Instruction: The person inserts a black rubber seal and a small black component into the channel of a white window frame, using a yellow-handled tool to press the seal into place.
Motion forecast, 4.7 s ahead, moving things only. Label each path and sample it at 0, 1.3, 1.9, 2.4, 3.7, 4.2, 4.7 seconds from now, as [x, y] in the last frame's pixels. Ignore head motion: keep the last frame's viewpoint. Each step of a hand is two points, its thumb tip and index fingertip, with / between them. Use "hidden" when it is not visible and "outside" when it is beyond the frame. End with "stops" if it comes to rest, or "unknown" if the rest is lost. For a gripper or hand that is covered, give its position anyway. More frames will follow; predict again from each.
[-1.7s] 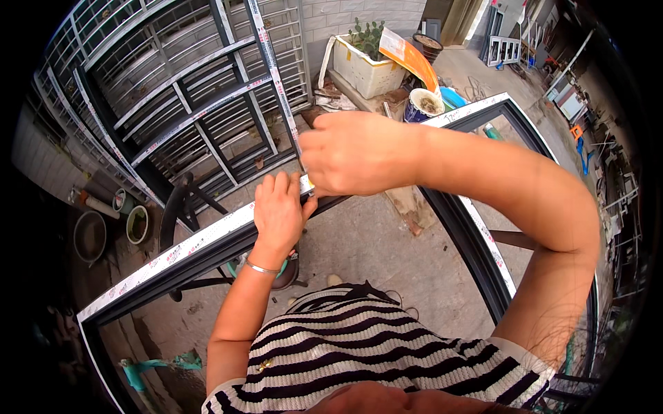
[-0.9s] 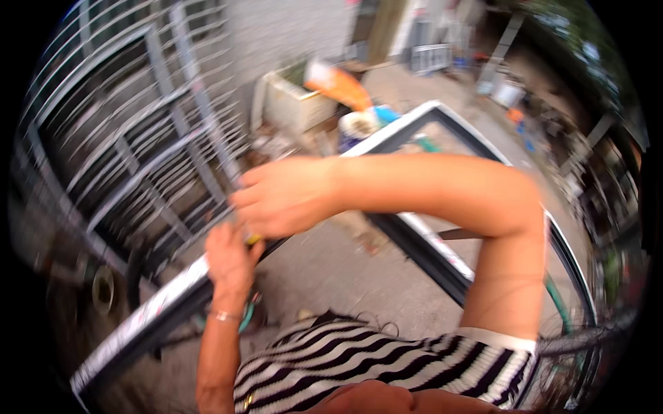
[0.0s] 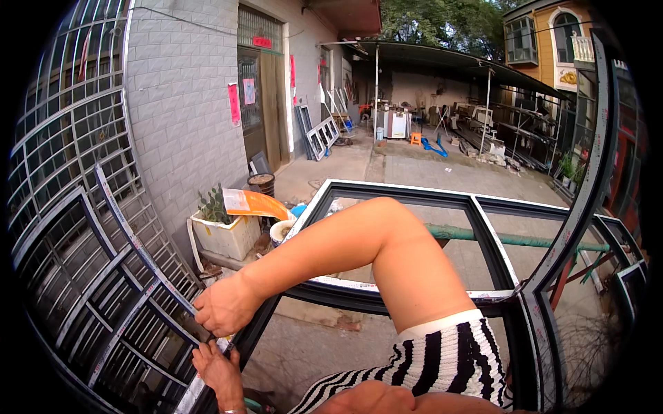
yellow T-handle tool: hidden [210, 317] [225, 311] [170, 347] outside outside hidden
left hand: [232, 353]/[215, 345] [243, 344]/[223, 341] [247, 391]/[242, 385] outside unknown
right hand: [228, 335]/[223, 326] [241, 328]/[223, 327] [225, 324]/[224, 312] [162, 345]/[169, 340] outside unknown

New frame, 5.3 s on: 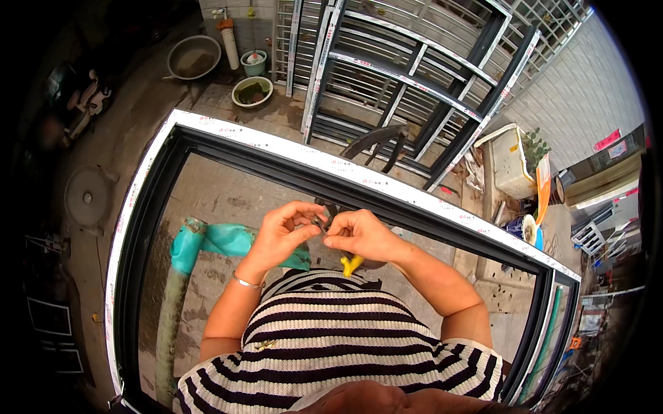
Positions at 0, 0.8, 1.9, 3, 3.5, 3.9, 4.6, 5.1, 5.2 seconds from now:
yellow T-handle tool: [349, 263] [319, 203] [266, 151] [294, 168] [288, 176] [284, 154] [270, 131] [301, 153] [292, 161]
small black component: [320, 223] [298, 204] [305, 165] stops
left hand: [318, 231]/[321, 210] [299, 208]/[295, 199] [302, 169]/[304, 143] [298, 171]/[301, 150] [298, 172]/[303, 146] [300, 171]/[302, 148] [300, 170]/[302, 152] [298, 170]/[303, 145] [298, 171]/[303, 145]
right hand: [326, 243]/[333, 243] [333, 203]/[336, 198] [289, 129]/[256, 112] [312, 148]/[294, 133] [306, 166]/[293, 149] [304, 153]/[290, 133] [286, 158]/[279, 146] [299, 140]/[317, 131] [289, 142]/[288, 124]

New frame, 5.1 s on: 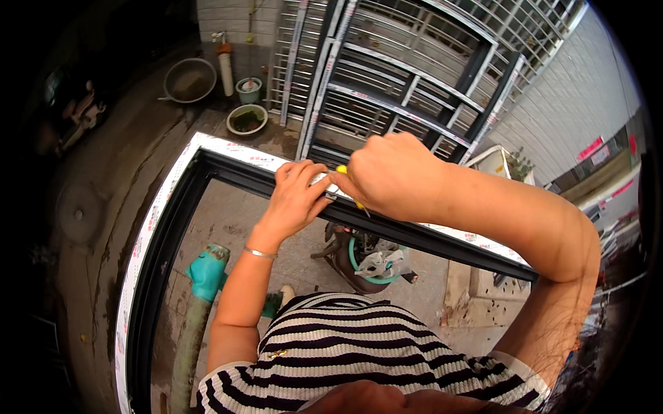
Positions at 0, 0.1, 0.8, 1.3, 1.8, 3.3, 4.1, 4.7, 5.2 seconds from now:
yellow T-handle tool: [349, 185] [352, 193] [330, 186] [324, 175] [358, 197] hidden hidden hidden [475, 289]
small black component: [330, 196] [331, 196] hidden hidden hidden hidden hidden hidden [291, 184]
left hand: [326, 199]/[333, 176] [326, 201]/[334, 177] [320, 205]/[323, 190] [318, 202]/[323, 187] [319, 201]/[323, 185] [316, 202]/[321, 185] [313, 201]/[320, 186] [314, 198]/[320, 177] [346, 284]/[355, 281]
right hand: [349, 173]/[363, 166] [350, 176]/[348, 160] [358, 184]/[365, 173] [360, 195]/[363, 191] [358, 177]/[352, 163] [354, 203]/[346, 192] [346, 199]/[339, 186] [347, 180]/[344, 170] [473, 292]/[466, 286]

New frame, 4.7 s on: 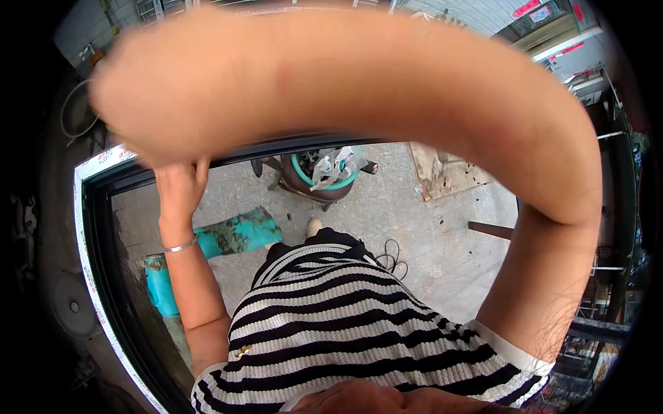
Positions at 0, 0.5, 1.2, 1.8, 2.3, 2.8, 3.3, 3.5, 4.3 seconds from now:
yellow T-handle tool: hidden [442, 170] [368, 295] [361, 296] [391, 323] [329, 338] [257, 309] hidden hidden
small black component: hidden hidden hidden hidden [383, 233] [394, 319] [354, 270] [338, 231] [290, 210]
left hand: [205, 148]/[197, 123] [298, 212]/[306, 205] [307, 173]/[304, 173] [354, 210]/[350, 208] [392, 255]/[388, 254] [395, 319]/[390, 318] [354, 269]/[351, 270] [338, 233]/[333, 233] [290, 211]/[285, 213]
right hand: [181, 123]/[178, 111] [441, 174]/[430, 169] [366, 288]/[363, 286] [363, 289]/[360, 285] [397, 317]/[399, 311] [336, 334]/[335, 331] [257, 309]/[259, 308] [269, 314]/[270, 310] [207, 308]/[205, 307]

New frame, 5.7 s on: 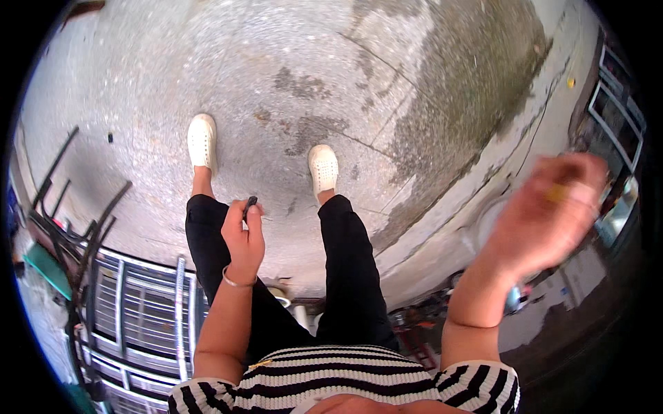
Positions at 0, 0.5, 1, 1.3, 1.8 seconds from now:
small black component: [251, 205] [270, 210] [333, 248] [356, 318] outside
left hand: [252, 206]/[256, 208] [275, 214]/[270, 216] [338, 254]/[327, 251] [361, 324]/[348, 316] outside
right hand: [566, 192]/[561, 176] [569, 357]/[575, 350] [554, 391]/[560, 387] outside unknown

